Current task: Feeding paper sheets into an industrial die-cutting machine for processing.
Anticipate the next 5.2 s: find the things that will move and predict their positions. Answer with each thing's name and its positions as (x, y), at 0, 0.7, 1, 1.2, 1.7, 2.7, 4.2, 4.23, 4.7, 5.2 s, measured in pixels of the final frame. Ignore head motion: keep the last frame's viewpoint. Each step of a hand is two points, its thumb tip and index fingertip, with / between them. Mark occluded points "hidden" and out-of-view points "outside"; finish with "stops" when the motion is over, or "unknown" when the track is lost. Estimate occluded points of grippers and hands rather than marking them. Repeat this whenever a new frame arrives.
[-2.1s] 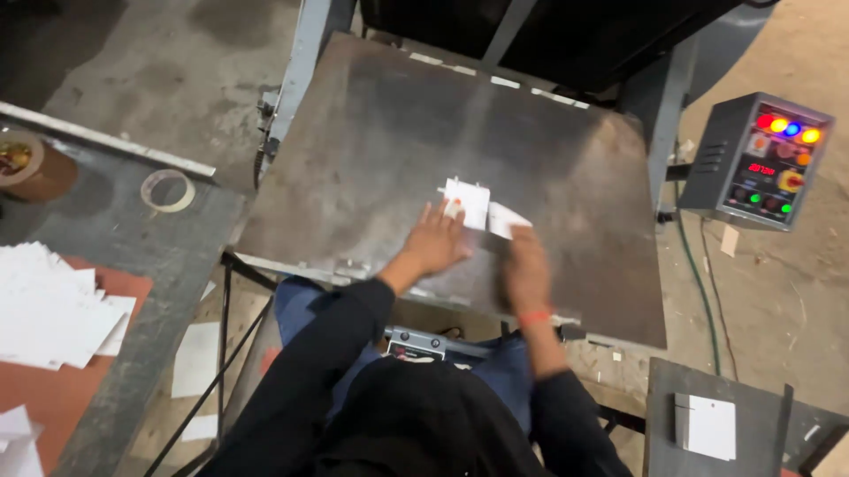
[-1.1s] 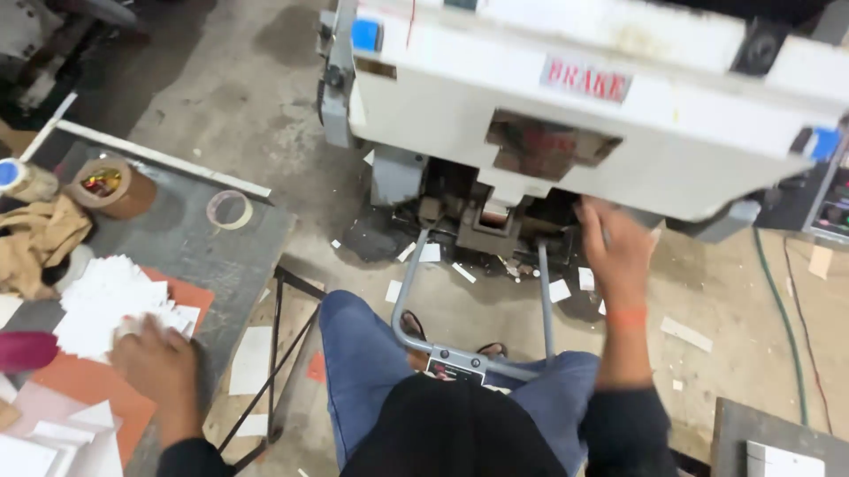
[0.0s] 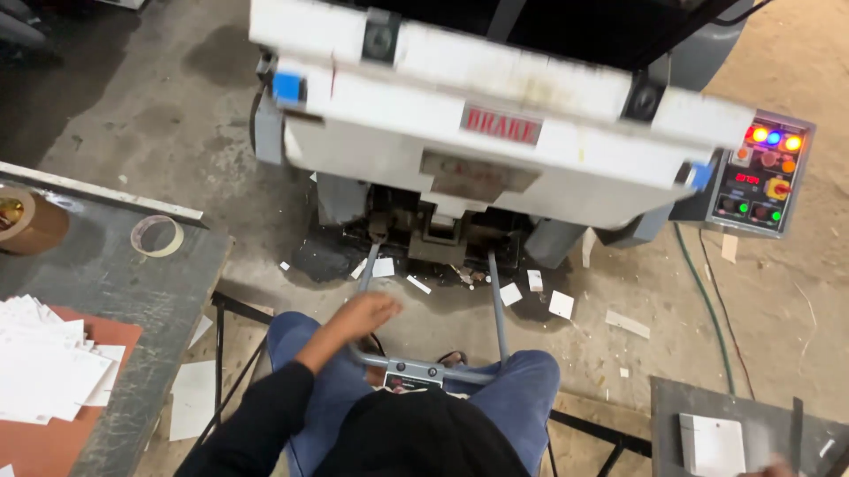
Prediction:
white paper card: hidden (379, 317) (43, 334) (15, 377) (52, 346) (52, 346) hidden hidden hidden hidden
white paper card: (599, 366) (434, 237) (433, 186) (421, 121) (314, 183) (52, 335) stops
white paper card: hidden hidden hidden hidden hidden (707, 428) (707, 428) (707, 428) (693, 436) (607, 350)
left hand: (395, 311)/(398, 306) (390, 350)/(398, 320) (132, 343)/(130, 337) (36, 386)/(40, 371) (198, 301)/(199, 294) (433, 278)/(436, 275) (187, 312)/(185, 301) (214, 305)/(213, 297) (374, 348)/(374, 340) (402, 259)/(416, 272)

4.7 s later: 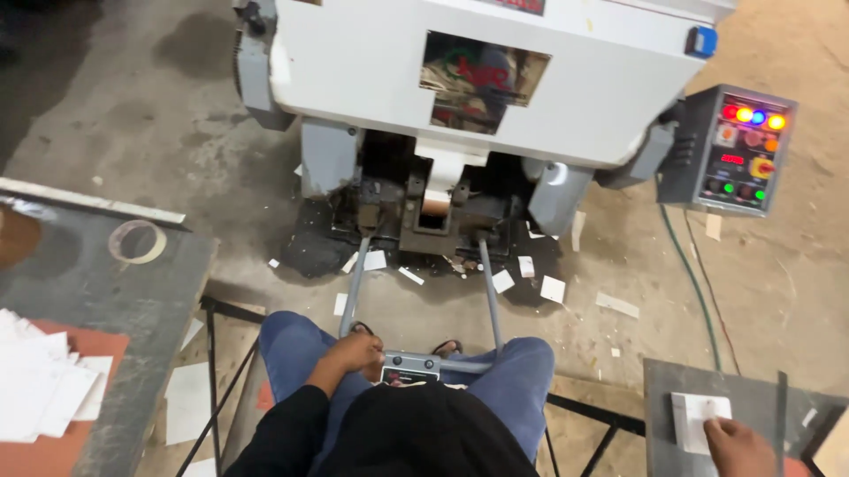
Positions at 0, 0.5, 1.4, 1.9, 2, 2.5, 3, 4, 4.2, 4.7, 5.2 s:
white paper card: (724, 419) (724, 419) (133, 343) (47, 402) (67, 398) (67, 398) (67, 398) hidden hidden hidden hidden
white paper card: (706, 423) (621, 347) (437, 183) hidden hidden hidden hidden (54, 388) (79, 386) (90, 361) (90, 361)
white paper card: hidden (693, 413) (693, 413) (693, 413) (693, 413) (717, 424) (637, 345) (437, 150) (433, 72) hidden hidden
left hand: (383, 353)/(383, 344) (410, 268)/(424, 278) (147, 365)/(146, 354) (87, 394)/(60, 392) (143, 348)/(136, 343) (385, 352)/(386, 342) (408, 295)/(409, 294) (82, 387)/(74, 370) (86, 398)/(68, 388) (401, 335)/(405, 322) (382, 324)/(382, 319)

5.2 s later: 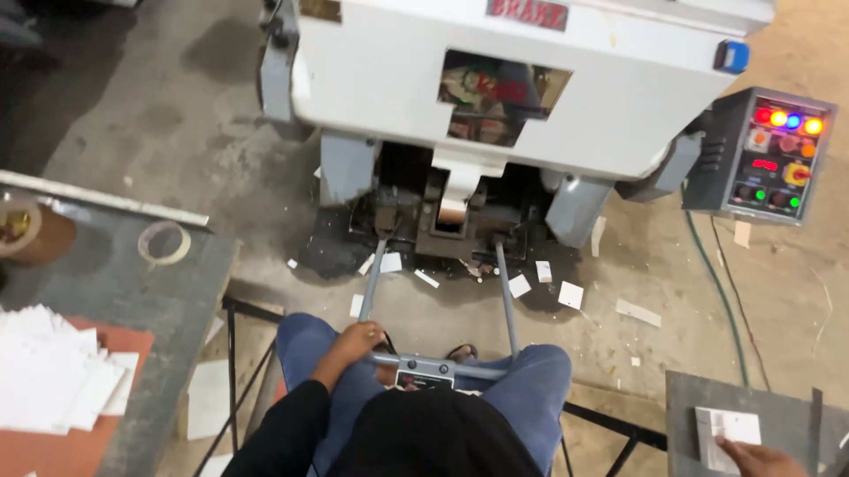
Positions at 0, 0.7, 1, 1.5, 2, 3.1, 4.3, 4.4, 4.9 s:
white paper card: hidden (456, 203) (404, 301) (114, 396) (108, 361) (108, 361) hidden hidden hidden
white paper card: (732, 439) (551, 229) (444, 220) (449, 108) hidden (86, 387) stops
white paper card: hidden (726, 415) (726, 415) (726, 415) (726, 415) (691, 275) hidden hidden hidden
left hand: (382, 332)/(383, 326) (476, 248)/(472, 227) (402, 340)/(409, 306) (89, 407)/(77, 395) (333, 314)/(332, 301) (472, 260)/(469, 255) (171, 371)/(160, 370) (257, 339)/(249, 328) (348, 326)/(337, 317)
right hand: (722, 446)/(712, 433) (561, 268)/(556, 239) (457, 245)/(441, 226) (444, 119)/(454, 89) (560, 334)/(559, 327) (700, 312)/(698, 292) (479, 183)/(480, 180) (498, 271)/(500, 266) (713, 419)/(732, 438)

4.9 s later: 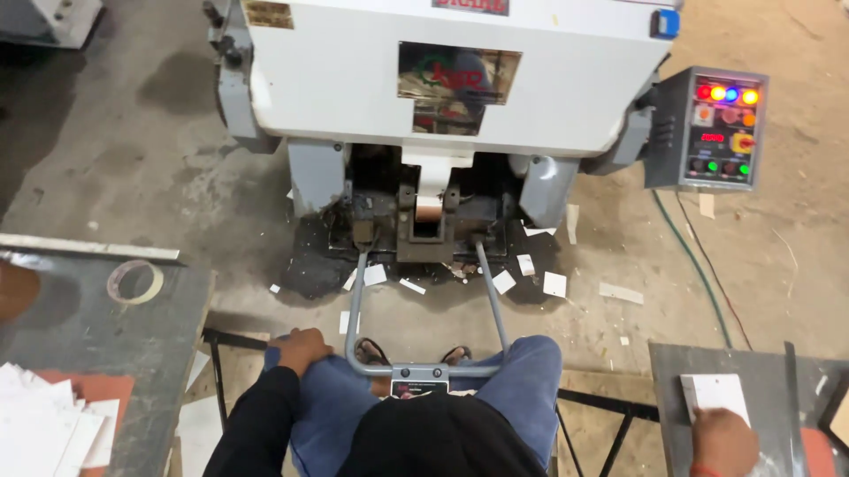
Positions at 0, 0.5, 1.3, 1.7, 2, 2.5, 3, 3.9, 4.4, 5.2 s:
white paper card: hidden hidden (314, 327) (77, 446) (73, 449) (73, 449) (73, 449) (73, 449) (73, 449) hidden
white paper card: (719, 400) (715, 419) (409, 223) (409, 119) hidden hidden hidden (439, 251) (449, 279) (25, 463)
white paper card: hidden hidden (699, 384) (699, 384) (699, 384) (699, 384) (716, 397) (729, 406) (742, 376) (411, 227)
left hand: (332, 351)/(319, 343) (408, 368)/(399, 367) (314, 354)/(321, 336) (69, 463)/(44, 450) (179, 366)/(174, 351) (380, 362)/(378, 354) (376, 348)/(375, 344) (436, 390)/(438, 381) (457, 340)/(449, 291) (76, 468)/outside
right hand: (694, 404)/(715, 420) (718, 402)/(711, 392) (424, 238)/(417, 226) (407, 126)/(416, 114) (448, 227)/(446, 224) (673, 365)/(698, 382) (691, 390)/(717, 399) (693, 397)/(720, 410) (729, 386)/(729, 383) (426, 251)/(416, 235)

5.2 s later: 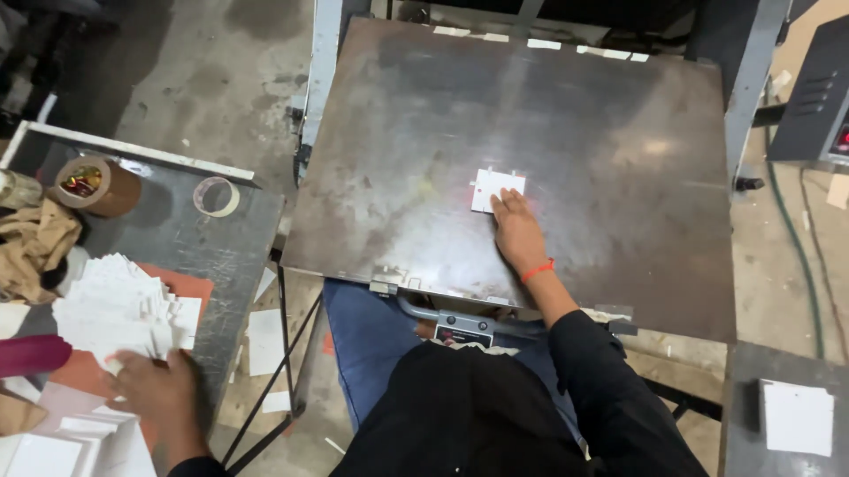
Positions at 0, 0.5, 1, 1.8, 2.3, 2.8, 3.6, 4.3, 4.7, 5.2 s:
white paper card: (139, 337) (146, 348) (98, 367) (59, 358) (58, 336) stops
white paper card: (497, 192) (494, 188) (452, 193) (461, 186) (463, 190) (477, 181) (481, 180) (482, 160) hidden hidden
left hand: (175, 350)/(121, 350) (192, 331)/(141, 326) (98, 411)/(79, 413) (142, 341)/(71, 347) (303, 321)/(305, 312) (456, 323)/(465, 304) (466, 330)/(460, 301) (352, 326)/(344, 314) (349, 282)/(344, 280) (394, 308)/(389, 307)
right hand: (502, 217)/(494, 198) (501, 214)/(495, 195) (466, 213)/(459, 200) (470, 211)/(462, 196) (467, 217)/(462, 199) (475, 205)/(472, 186) (477, 201)/(475, 181) (457, 195)/(464, 170) (611, 321)/(618, 307) (778, 395)/(801, 395)

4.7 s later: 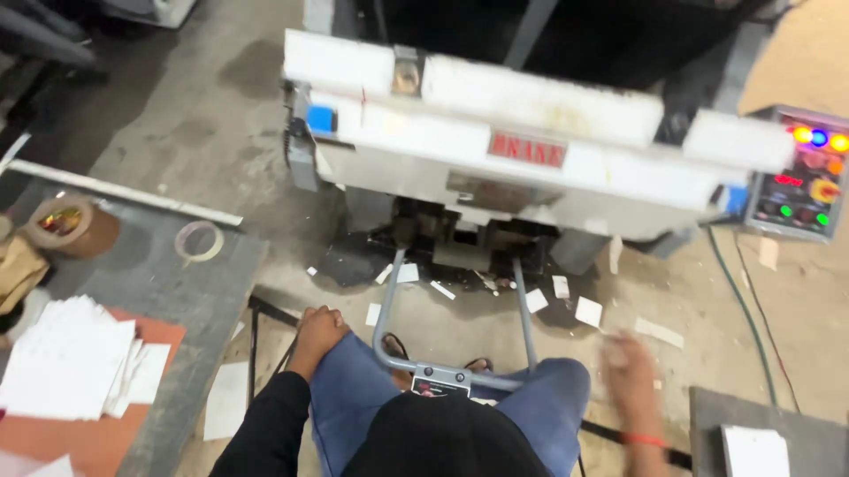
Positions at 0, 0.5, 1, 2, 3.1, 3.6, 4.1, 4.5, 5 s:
white paper card: hidden hidden hidden (472, 250) (102, 324) (96, 363) (62, 370) stops
white paper card: (756, 453) (756, 453) (756, 453) (753, 445) (467, 245) (458, 228) (448, 232) (455, 232) (462, 229)
left hand: (345, 326)/(339, 324) (390, 351)/(383, 351) (389, 343)/(380, 341) (423, 378)/(416, 373) (134, 352)/(128, 333) (130, 384)/(89, 379) (286, 372)/(288, 359) (447, 380)/(447, 359) (450, 378)/(437, 375)
right hand: (606, 352)/(610, 338) (750, 415)/(768, 414) unknown

